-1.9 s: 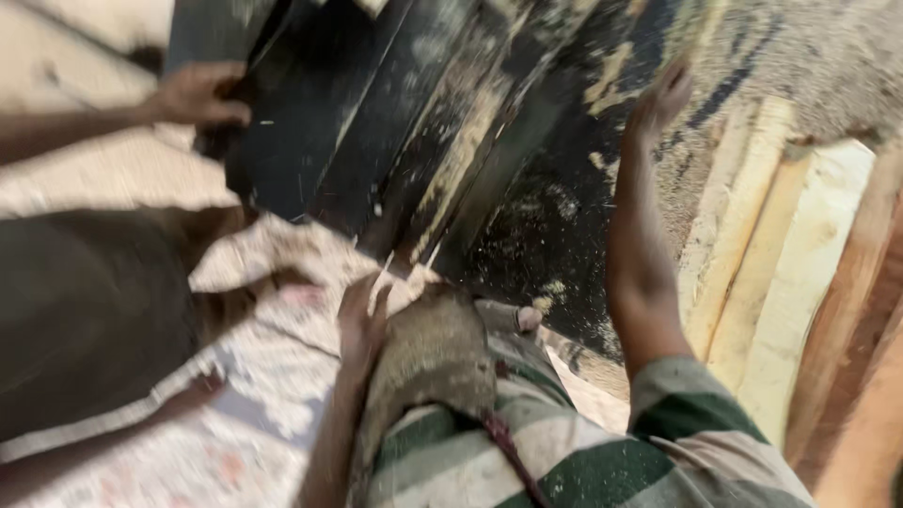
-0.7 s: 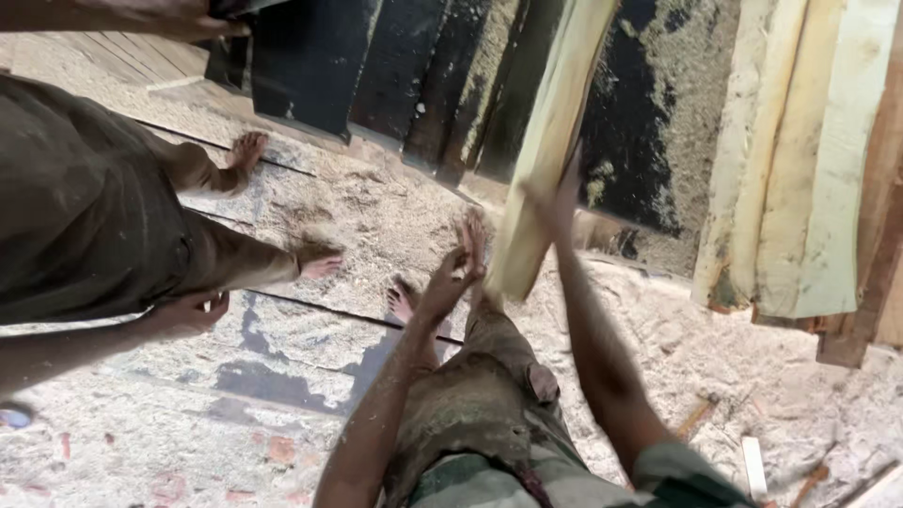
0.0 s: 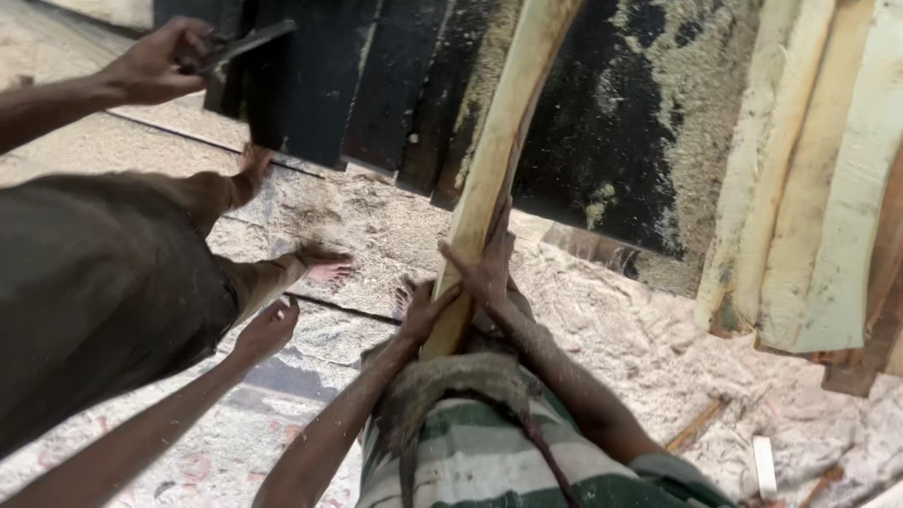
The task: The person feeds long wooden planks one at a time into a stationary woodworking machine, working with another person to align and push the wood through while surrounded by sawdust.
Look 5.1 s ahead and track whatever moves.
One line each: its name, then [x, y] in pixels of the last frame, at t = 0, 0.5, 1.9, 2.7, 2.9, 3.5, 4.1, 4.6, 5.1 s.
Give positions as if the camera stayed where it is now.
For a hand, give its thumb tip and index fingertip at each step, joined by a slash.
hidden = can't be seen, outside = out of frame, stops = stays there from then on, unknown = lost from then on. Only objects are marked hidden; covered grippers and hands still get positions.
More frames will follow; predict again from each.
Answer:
long pale wooden plank with bark edge: [497, 155] [520, 103] [543, 32] hidden hidden [523, 213] [490, 182] [497, 111] [498, 125]
left hand: [455, 295]/[448, 287] [523, 206]/[480, 132] [504, 85]/[485, 56] [429, 293]/[423, 285] [437, 316]/[432, 306] [469, 321]/[449, 308] [449, 296]/[443, 297] [491, 234]/[465, 187] [470, 252]/[469, 210]
right hand: [438, 252]/[505, 209] [487, 131]/[557, 90] [575, 54]/[578, 33] [648, 130]/[647, 123] [634, 172]/[633, 165] [475, 253]/[533, 222] [446, 229]/[501, 195] [461, 150]/[514, 121] [450, 171]/[508, 136]

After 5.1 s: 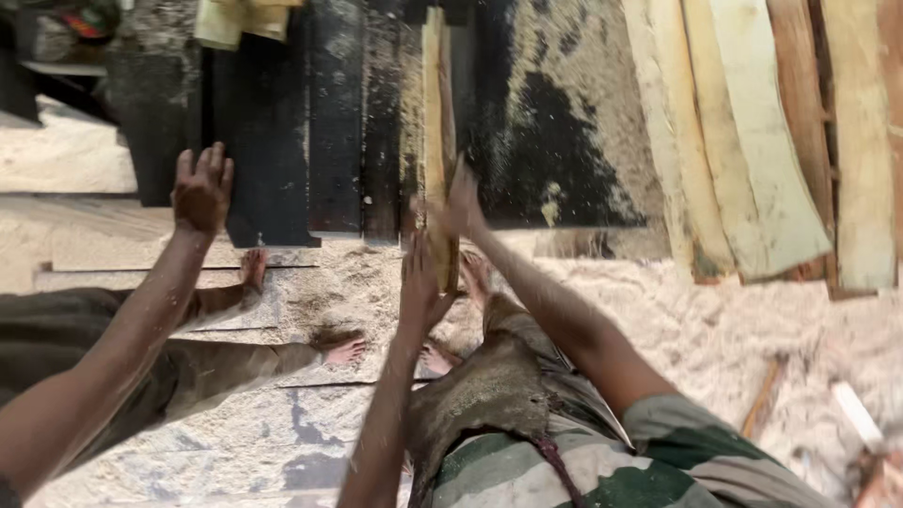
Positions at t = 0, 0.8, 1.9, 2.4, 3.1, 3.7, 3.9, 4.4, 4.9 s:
long pale wooden plank with bark edge: [439, 148] [441, 117] [435, 79] [438, 57] [469, 55] [497, 52] [496, 164] [474, 303] [459, 340]
left hand: [452, 275]/[436, 235] [442, 230]/[428, 206] [391, 159]/[360, 131] [362, 163]/[307, 145] [352, 166]/[300, 149] [385, 320]/[357, 301] [401, 350]/[377, 331] [458, 420]/[456, 405] [451, 481]/[441, 460]
right hand: [414, 203]/[461, 153] [426, 181]/[465, 146] [468, 120]/[456, 80] [471, 87]/[460, 38] [481, 26]/[459, 17] [552, 152]/[560, 134] [494, 183]/[539, 156] [440, 370]/[496, 332] [415, 381]/[473, 330]

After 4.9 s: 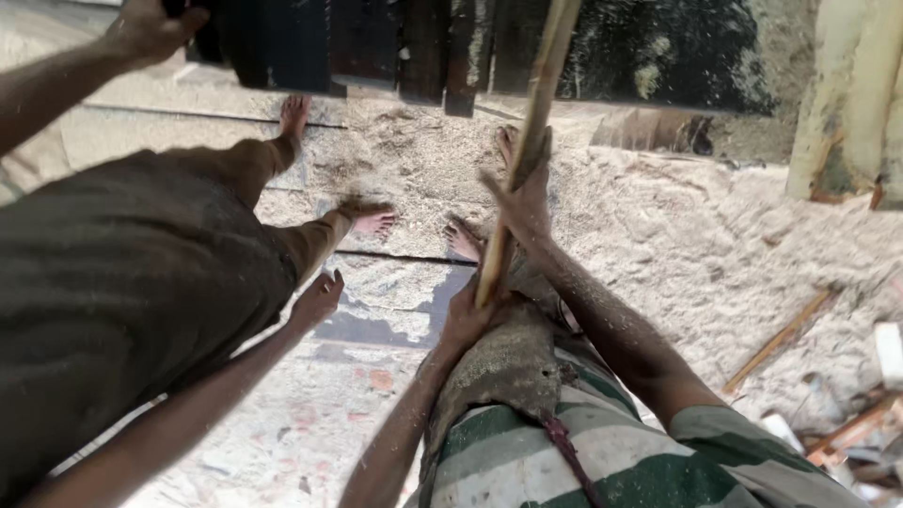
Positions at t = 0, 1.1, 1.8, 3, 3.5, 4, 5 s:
long pale wooden plank with bark edge: [531, 134] outside outside outside outside outside hidden
left hand: [500, 291]/[487, 275] [474, 186]/[462, 172] outside outside outside outside [384, 109]/[343, 84]
right hand: [474, 178]/[547, 127] [452, 75]/[496, 37] outside outside outside outside outside

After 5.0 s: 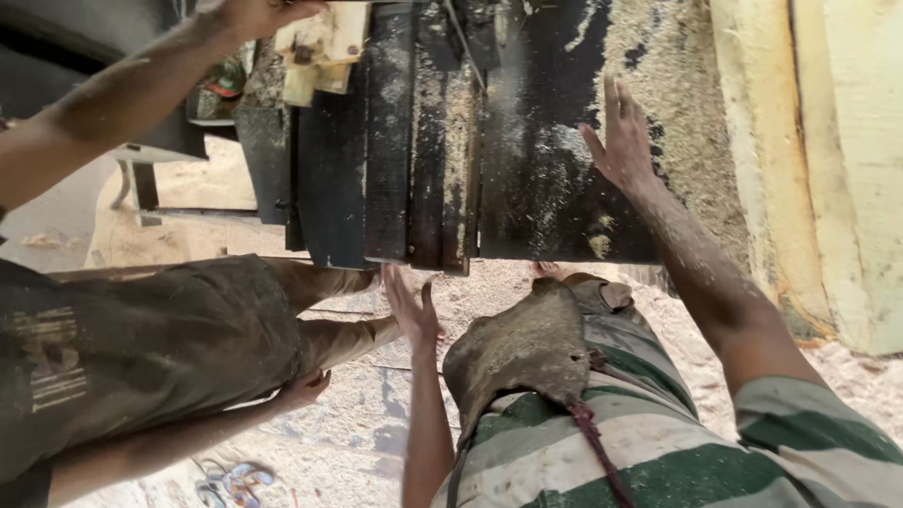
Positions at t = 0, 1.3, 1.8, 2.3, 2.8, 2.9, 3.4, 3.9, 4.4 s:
long pale wooden plank with bark edge: hidden [513, 269] [529, 186] [523, 137] [504, 132] [504, 132] hidden hidden hidden
thick pale yellow wooden plank: [765, 162] [765, 162] [765, 162] [765, 162] [765, 162] [765, 162] [810, 216] [597, 209] [536, 213]
left hand: [429, 280]/[395, 265] [504, 368]/[512, 369] [521, 247]/[522, 255] [469, 389]/[463, 391] [498, 386]/[491, 388] [497, 371]/[489, 373] [565, 290]/[551, 274] [567, 291]/[544, 289] [549, 342]/[543, 334]
right hand: [584, 127]/[614, 79] [523, 342]/[531, 312] [536, 235]/[552, 211] [548, 158]/[551, 154] [679, 306]/[702, 299] [739, 311]/[769, 318] [818, 319]/[793, 302] [592, 296]/[585, 283] [566, 279]/[581, 251]

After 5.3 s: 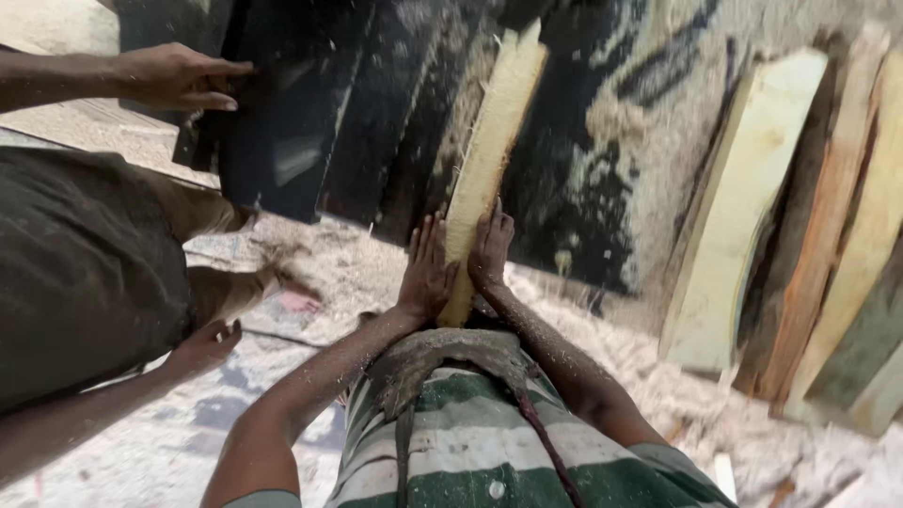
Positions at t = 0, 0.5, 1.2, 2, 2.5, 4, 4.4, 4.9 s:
thick pale yellow wooden plank: [490, 162] [481, 142] [482, 125] [527, 108] [614, 67] [484, 315] [477, 295] [478, 285]
left hand: [459, 264]/[440, 226] [470, 185]/[453, 152] [436, 238]/[444, 201] [451, 258]/[454, 232] [401, 385]/[397, 377] [427, 482]/[407, 435] [415, 439]/[411, 429] [429, 416]/[419, 395]
right hand: [485, 219]/[498, 200] [491, 146]/[494, 125] [489, 201]/[500, 186] [570, 83]/[562, 86] [606, 156]/[628, 136] [439, 390]/[490, 354] [431, 344]/[480, 313] [438, 318]/[490, 291]

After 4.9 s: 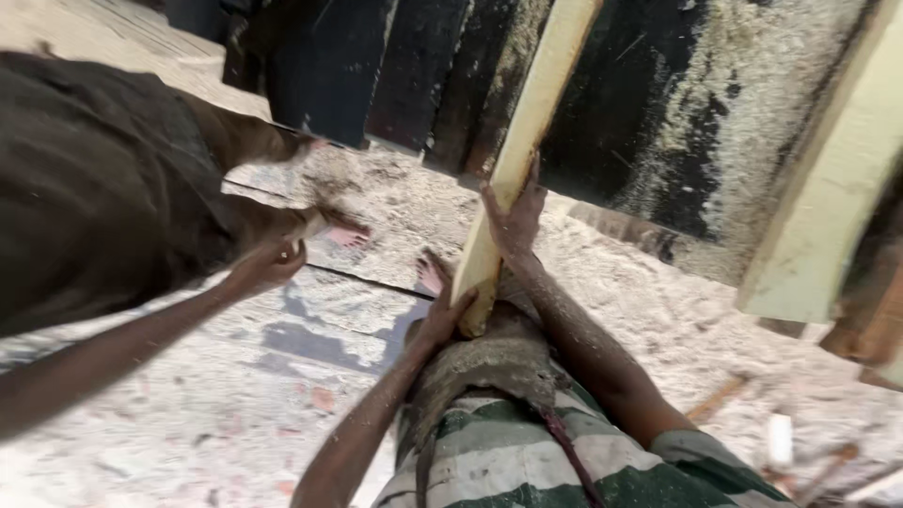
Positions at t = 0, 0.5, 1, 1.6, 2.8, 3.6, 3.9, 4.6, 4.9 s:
thick pale yellow wooden plank: [525, 155] [551, 58] [540, 53] [543, 53] hidden [629, 112] [629, 112] [560, 105] [572, 53]
left hand: [473, 294]/[461, 279] [521, 238]/[478, 165] [549, 136]/[509, 55] [488, 183]/[500, 146] [420, 211]/[495, 97] [468, 185]/[550, 188] [472, 184]/[555, 192] [498, 253]/[488, 256] [498, 221]/[478, 221]
right hand: [483, 188]/[539, 157] [504, 119]/[556, 92] [526, 20]/outside [537, 140]/[546, 117] outside [489, 215]/[490, 207] [621, 85]/[650, 70] [506, 158]/[546, 139] [515, 118]/[554, 101]

